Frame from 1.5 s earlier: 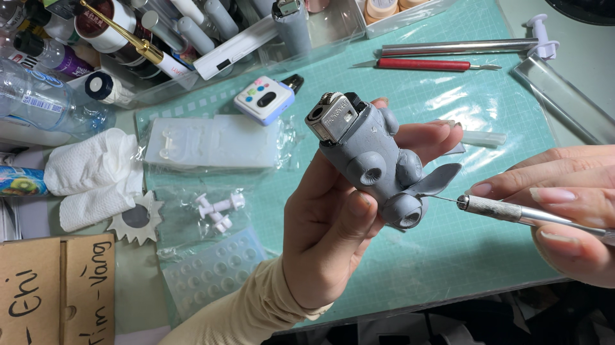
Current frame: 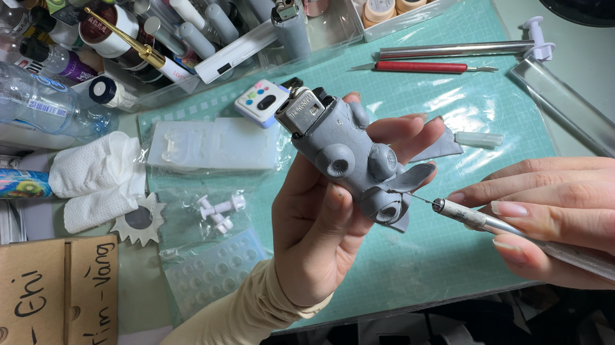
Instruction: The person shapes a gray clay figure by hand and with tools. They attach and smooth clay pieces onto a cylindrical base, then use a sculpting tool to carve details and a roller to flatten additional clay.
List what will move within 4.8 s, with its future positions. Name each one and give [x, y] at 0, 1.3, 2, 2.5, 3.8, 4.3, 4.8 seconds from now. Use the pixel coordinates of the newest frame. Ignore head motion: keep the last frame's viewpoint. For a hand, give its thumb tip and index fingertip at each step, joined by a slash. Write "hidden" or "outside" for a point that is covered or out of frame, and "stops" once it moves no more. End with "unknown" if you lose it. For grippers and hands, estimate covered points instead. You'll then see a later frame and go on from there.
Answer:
lighter covered in gray clay: [344, 153] [418, 176] [338, 151] [372, 168] [423, 279] [426, 285] [429, 289]
silver craft knife: [519, 237] [571, 256] [578, 199] [590, 123] [556, 251] stops
curled gray clay scrap: [409, 178] [456, 210] [464, 171] hidden [423, 168] stops
left hand: [340, 186]/[352, 107] [411, 214]/[420, 141] [325, 167]/[339, 94] [386, 206]/[343, 105] [392, 262]/[460, 215] [389, 272]/[462, 221] [395, 271]/[462, 236]
right hand: [499, 242]/[481, 200] [490, 216]/[541, 186] [475, 177]/[469, 157] [583, 191]/[550, 176] [595, 252]/[548, 242] [591, 251]/[557, 249] [597, 254]/[555, 244]

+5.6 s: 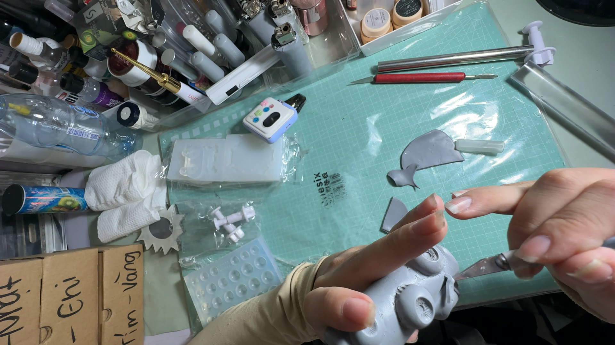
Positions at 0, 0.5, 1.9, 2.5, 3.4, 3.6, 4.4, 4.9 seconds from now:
lighter covered in gray clay: [402, 300] [394, 294] [402, 299] [377, 263] [367, 177] [365, 177] [387, 179] [406, 184]
silver craft knife: [538, 255] [541, 313] hidden [578, 316] [544, 248] [541, 243] [550, 220] [545, 208]
tiny gray clay sliver: hidden hidden [475, 279] [469, 255] hidden hidden hidden hidden
left hand: [426, 336]/[370, 304] [378, 274]/[414, 232] [418, 335]/[389, 275] [392, 296]/[355, 181] [358, 208]/[358, 127] [362, 209]/[359, 127] [383, 211]/[377, 135] [394, 212]/[401, 137]
right hand: [585, 247]/[542, 247] [537, 290]/[535, 275] [496, 293]/[542, 301] [527, 260]/[535, 252] [470, 257]/[476, 247] [474, 257]/[484, 249] [459, 262]/[525, 253] [444, 254]/[509, 223]

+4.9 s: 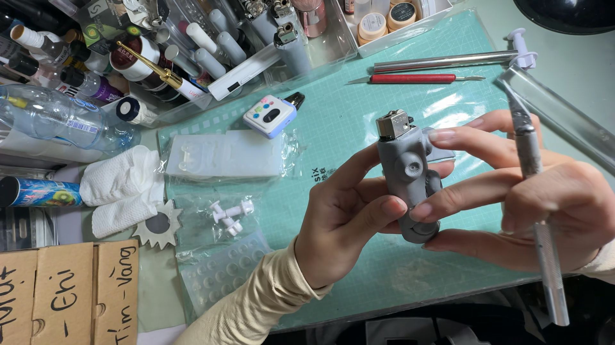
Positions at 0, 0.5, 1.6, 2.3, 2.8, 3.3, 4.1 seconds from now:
lighter covered in gray clay: [407, 175] [410, 175] [366, 138] [347, 134] [346, 128] [321, 116] [354, 139]
silver craft knife: [536, 196] [532, 211] [477, 191] [464, 188] [463, 186] [509, 100] [460, 122]
left hand: [396, 201]/[402, 132] [402, 201]/[402, 133] [365, 166]/[372, 100] [367, 164]/[332, 92] [378, 171]/[329, 93] [309, 141]/[311, 74] [358, 159]/[352, 124]
right hand: [442, 244]/[503, 211] [444, 240]/[514, 217] [420, 200]/[462, 185] [416, 205]/[455, 183] [419, 193]/[452, 175] [468, 116]/[484, 91] [487, 118]/[493, 95]

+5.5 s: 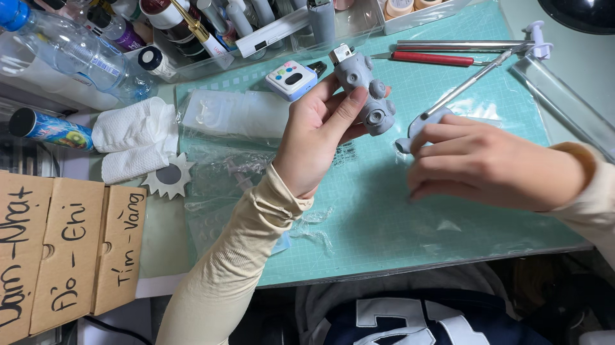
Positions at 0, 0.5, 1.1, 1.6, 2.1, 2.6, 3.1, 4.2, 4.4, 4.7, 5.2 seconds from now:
clear acrylic roller: [569, 107] [569, 107] [479, 223] [472, 212] [467, 239] [461, 199] [457, 214] [461, 212] [463, 192] [463, 198] [463, 208]
small flat gray clay wedge: [400, 179] [400, 179] [400, 179] [400, 179] [400, 179] [400, 179] [408, 202] [408, 199] [416, 178] [414, 182] [406, 193]
left hand: [358, 89]/[375, 77] [356, 92]/[370, 78] [360, 92]/[371, 76] [355, 87]/[366, 68] [359, 87]/[370, 69] stops
right hand: [428, 203]/[419, 186] [565, 100]/[594, 73] [494, 251]/[461, 212] [402, 267]/[413, 171] [398, 343]/[397, 226] [419, 269]/[395, 159] [407, 302]/[400, 182] [425, 307]/[413, 179] [425, 256]/[423, 133] [418, 271]/[424, 139] [415, 302]/[418, 170]

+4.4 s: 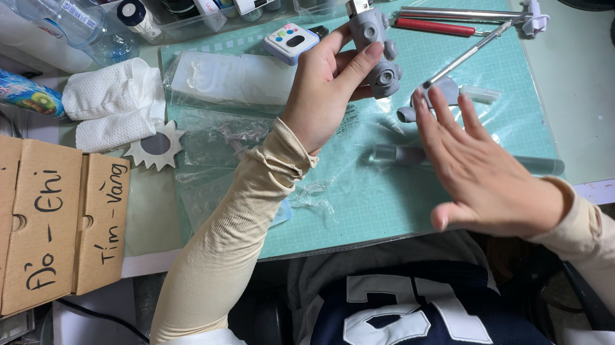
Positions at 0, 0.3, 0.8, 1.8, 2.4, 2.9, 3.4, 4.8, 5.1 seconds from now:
lighter covered in gray clay: [375, 50] [373, 48] [372, 47] [388, 81] [375, 94] [366, 69] stops
clear acrylic roller: [468, 160] [470, 165] [470, 177] [465, 194] [501, 186] [481, 88] [424, 60] [424, 67] [422, 70]
small flat gray clay wedge: [411, 155] [409, 159] [403, 171] [414, 189] [455, 178] [442, 67] [383, 43] [389, 46] [387, 48]
left hand: [374, 48]/[384, 31] [372, 44]/[381, 30] [373, 44]/[381, 31] [400, 83]/[400, 69] [379, 100]/[364, 83] [359, 51]/[347, 51] [420, 89]/[395, 81] [400, 86]/[402, 91] [403, 89]/[399, 98]
right hand: [435, 224]/[429, 100] [428, 239]/[432, 105] [424, 270]/[425, 139] [449, 222]/[454, 171] [488, 197]/[505, 163] [492, 122]/[493, 86] [426, 87]/[446, 36] [438, 109]/[447, 69] [434, 110]/[441, 70]

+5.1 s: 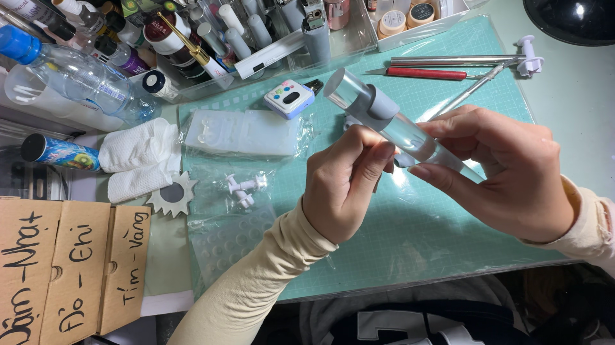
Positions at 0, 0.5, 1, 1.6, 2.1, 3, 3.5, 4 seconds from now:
clear acrylic roller: [406, 130] [437, 83] [469, 58] [431, 138] [417, 142] [425, 123] [483, 67] [584, 103]
small flat gray clay wedge: [375, 107] [411, 57] [445, 24] [394, 122] [386, 135] [392, 117] [403, 135] [473, 214]
left hand: [388, 150]/[386, 156] [394, 145]/[401, 132] [416, 159]/[425, 145] [398, 158]/[376, 140] [397, 160]/[365, 156] [380, 144]/[368, 137] [393, 155]/[376, 163] [436, 217]/[456, 202]
right hand: [419, 167]/[422, 132] [453, 132]/[463, 85] [478, 113]/[496, 60] [434, 156]/[460, 115] [428, 166]/[416, 113] [431, 151]/[428, 100] [501, 81]/[524, 53] [604, 141]/outside

